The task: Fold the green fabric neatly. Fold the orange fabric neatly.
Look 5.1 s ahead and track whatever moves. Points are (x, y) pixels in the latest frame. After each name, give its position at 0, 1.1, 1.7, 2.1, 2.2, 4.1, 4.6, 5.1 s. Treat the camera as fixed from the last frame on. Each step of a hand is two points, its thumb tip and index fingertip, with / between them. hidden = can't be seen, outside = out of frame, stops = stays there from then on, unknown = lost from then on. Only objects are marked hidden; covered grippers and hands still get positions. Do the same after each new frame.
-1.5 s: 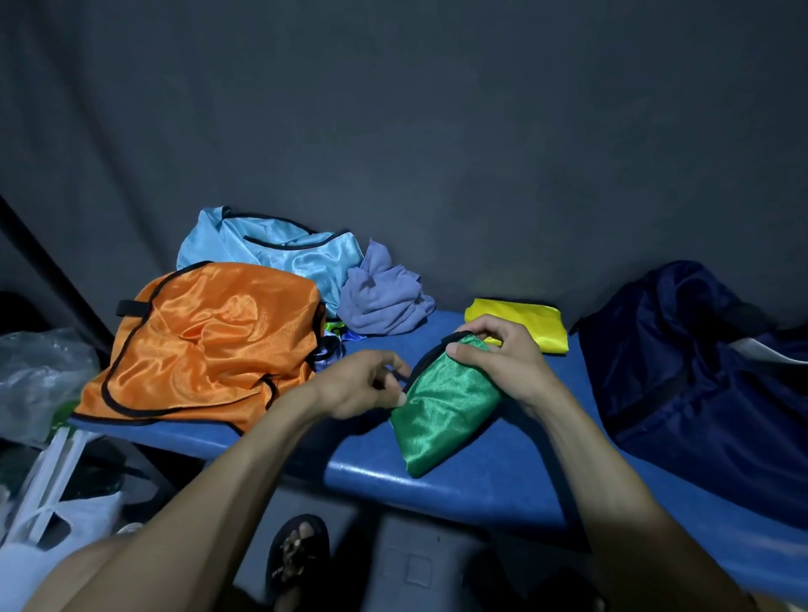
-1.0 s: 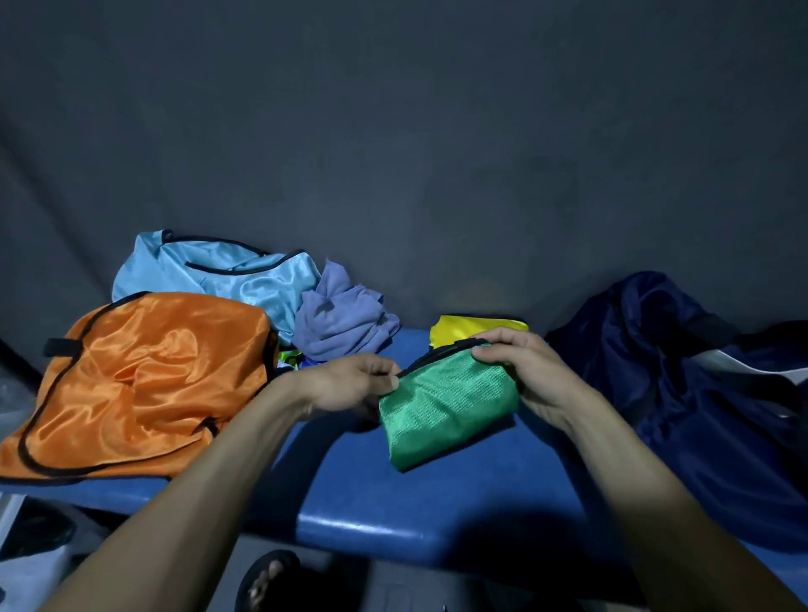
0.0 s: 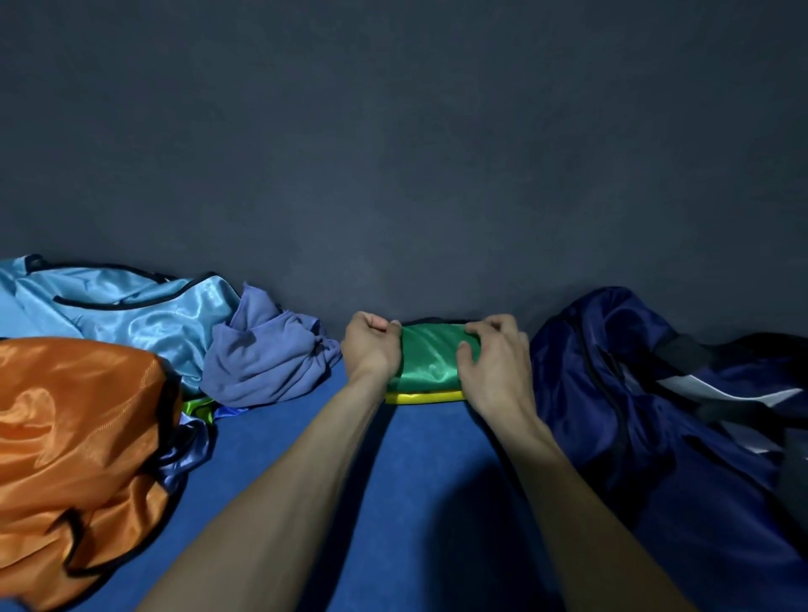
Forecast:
green satin fabric: (431, 357) (435, 371) (419, 369) (369, 402) stops
orange satin vest with black trim: (69, 461) (69, 461) (69, 461) (69, 461) (69, 461) (368, 532) (342, 507) (352, 520)
left hand: (394, 318)/(386, 328) (429, 365)/(434, 343) (410, 362)/(409, 339) (389, 373)/(396, 336) (348, 375)/(365, 337) (335, 527)/(301, 514) unknown
right hand: (466, 342)/(469, 328) (454, 356)/(463, 338) (426, 362)/(441, 336) (401, 351)/(419, 319) (367, 357)/(384, 325) (360, 432)/(298, 427) (427, 375)/(443, 424) (423, 372)/(406, 388)

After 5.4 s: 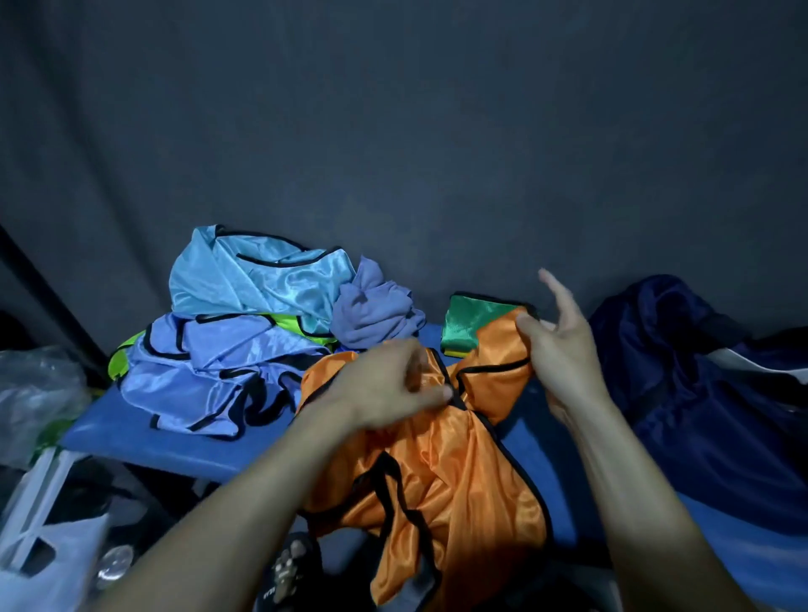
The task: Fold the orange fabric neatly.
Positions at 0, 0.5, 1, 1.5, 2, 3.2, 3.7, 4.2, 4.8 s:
orange satin vest with black trim: (442, 461) (422, 442) (415, 447) (421, 457) (410, 454) (449, 435) (444, 395) (452, 422) (455, 414)
left hand: (447, 391)/(426, 373) (372, 281)/(360, 299) (363, 288)/(347, 294) (394, 301)/(374, 305) (426, 288)/(428, 302) (459, 293)/(464, 307) (340, 177)/(386, 107) (341, 398)/(264, 444) (11, 339)/(38, 379)
right hand: (519, 316)/(524, 275) (539, 370)/(545, 335) (475, 480)/(495, 455) (548, 329)/(531, 307) (483, 289)/(524, 324) (513, 227)/(525, 251) unknown

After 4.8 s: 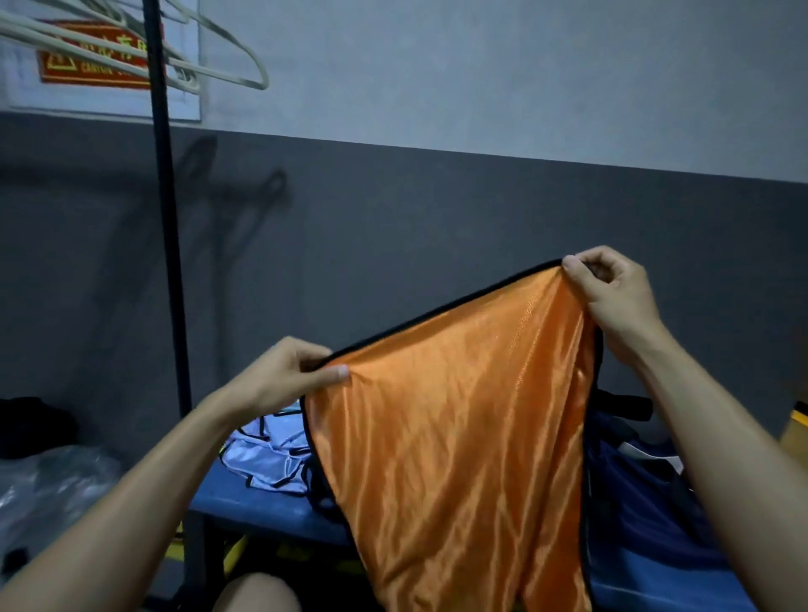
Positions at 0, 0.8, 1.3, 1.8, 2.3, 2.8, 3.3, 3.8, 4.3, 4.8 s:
orange satin vest with black trim: (461, 448) (493, 474) (471, 447) (454, 473) (430, 484) (421, 484) (420, 496) (431, 502) (486, 487) (481, 489)
left hand: (355, 372)/(334, 392) (378, 324)/(374, 318) unknown
right hand: (564, 258)/(564, 271) (653, 343)/(627, 333) (628, 321)/(621, 317) (486, 365)/(489, 365) (453, 364)/(457, 361) (461, 374)/(462, 366) (438, 381)/(440, 378) (429, 384)/(444, 378) (499, 383)/(489, 381) (489, 376)/(479, 374)

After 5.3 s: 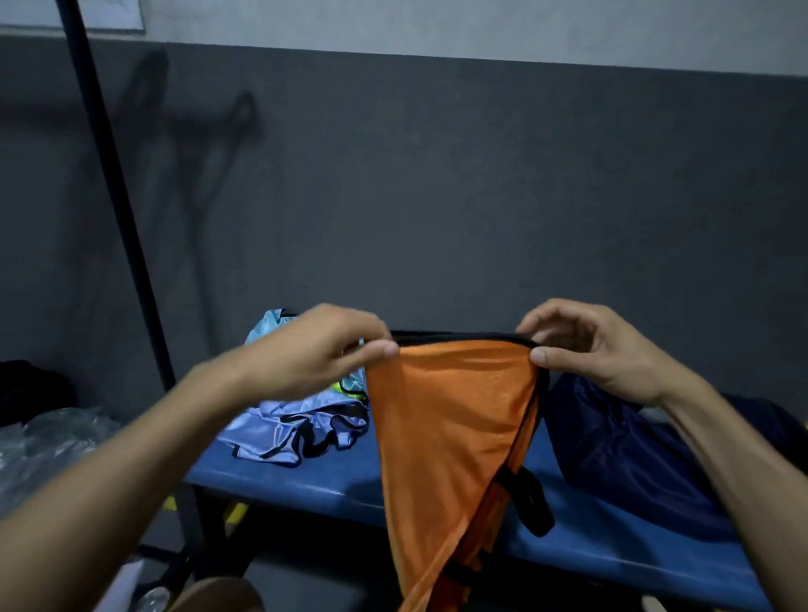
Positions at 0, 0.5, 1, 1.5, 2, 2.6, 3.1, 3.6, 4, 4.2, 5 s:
orange satin vest with black trim: (448, 461) (492, 457) (493, 452) (476, 447) (446, 441) (494, 471) (625, 381) (398, 441) (393, 442) (404, 440) (386, 436)
left hand: (403, 343)/(378, 364) (451, 393)/(435, 364) (443, 309)/(429, 330) (435, 317)/(423, 301) (436, 247)/(424, 241) (476, 279)/(444, 270) (512, 222)/(494, 231) (306, 378)/(303, 392) (307, 383)/(300, 372) (395, 425)/(397, 420) (483, 465)/(479, 454)
right hand: (535, 356)/(523, 338) (520, 283)/(507, 259) (538, 285)/(515, 265) (517, 287)/(494, 271) (531, 296)/(513, 280) (577, 292)/(559, 281) (557, 187)/(533, 171) (353, 351)/(345, 348) (345, 360)/(338, 349) (418, 376)/(412, 369) (548, 489)/(538, 456)

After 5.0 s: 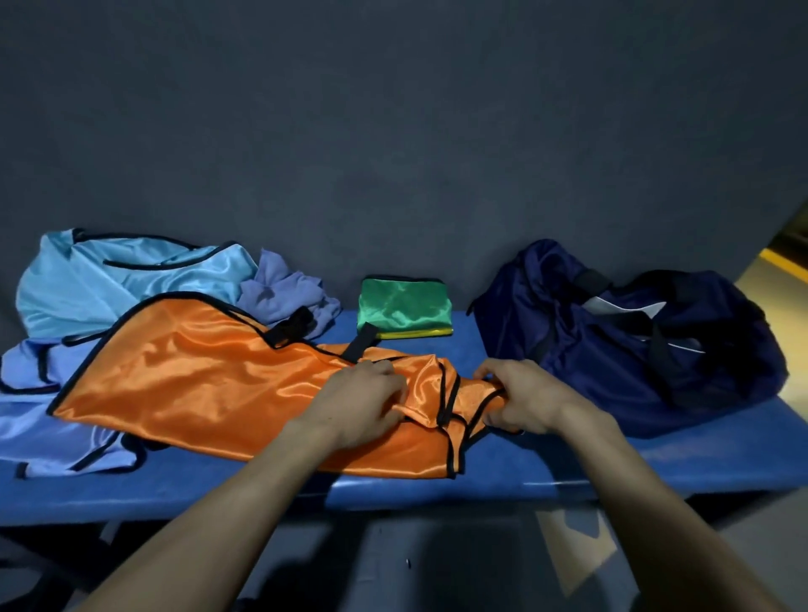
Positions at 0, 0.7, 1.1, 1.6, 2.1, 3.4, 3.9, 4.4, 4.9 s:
orange satin vest with black trim: (271, 397) (276, 395) (283, 399) (288, 398) (285, 397) (287, 398) (288, 397) (280, 399) (294, 399)
left hand: (407, 410)/(401, 395) (449, 303)/(417, 341) (454, 341)/(460, 345) (475, 354)/(464, 367) (471, 329)/(452, 339) (476, 325)/(470, 333) (475, 314)/(473, 338) (431, 301)/(424, 314) (504, 316)/(497, 304)
right hand: (487, 421)/(473, 381) (516, 359)/(505, 352) (499, 341)/(501, 330) (489, 339)/(505, 310) (469, 359)/(475, 310) (496, 369)/(482, 353) (471, 342)/(480, 362) (502, 324)/(504, 351) (509, 311)/(499, 334)

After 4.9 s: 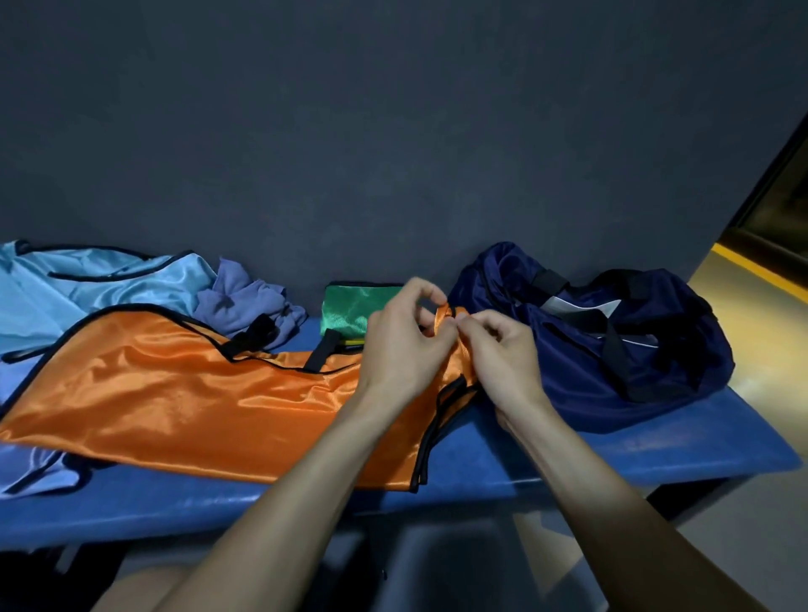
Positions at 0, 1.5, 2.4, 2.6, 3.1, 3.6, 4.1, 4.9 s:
orange satin vest with black trim: (240, 406) (253, 413) (258, 415) (260, 418) (276, 431) (279, 432) (270, 421) (288, 424)
left hand: (454, 316)/(447, 304) (398, 346)/(397, 328) (413, 479)/(414, 451) (413, 473)/(420, 448) (435, 498)/(440, 455) (356, 396)/(356, 371) (376, 361)/(368, 367) (356, 355)/(339, 362)
right hand: (461, 311)/(453, 334) (494, 323)/(489, 329) (486, 322)/(490, 313) (483, 322)/(488, 312) (504, 325)/(502, 311) (523, 334)/(520, 322) (528, 335)/(519, 325) (520, 334)/(513, 322)

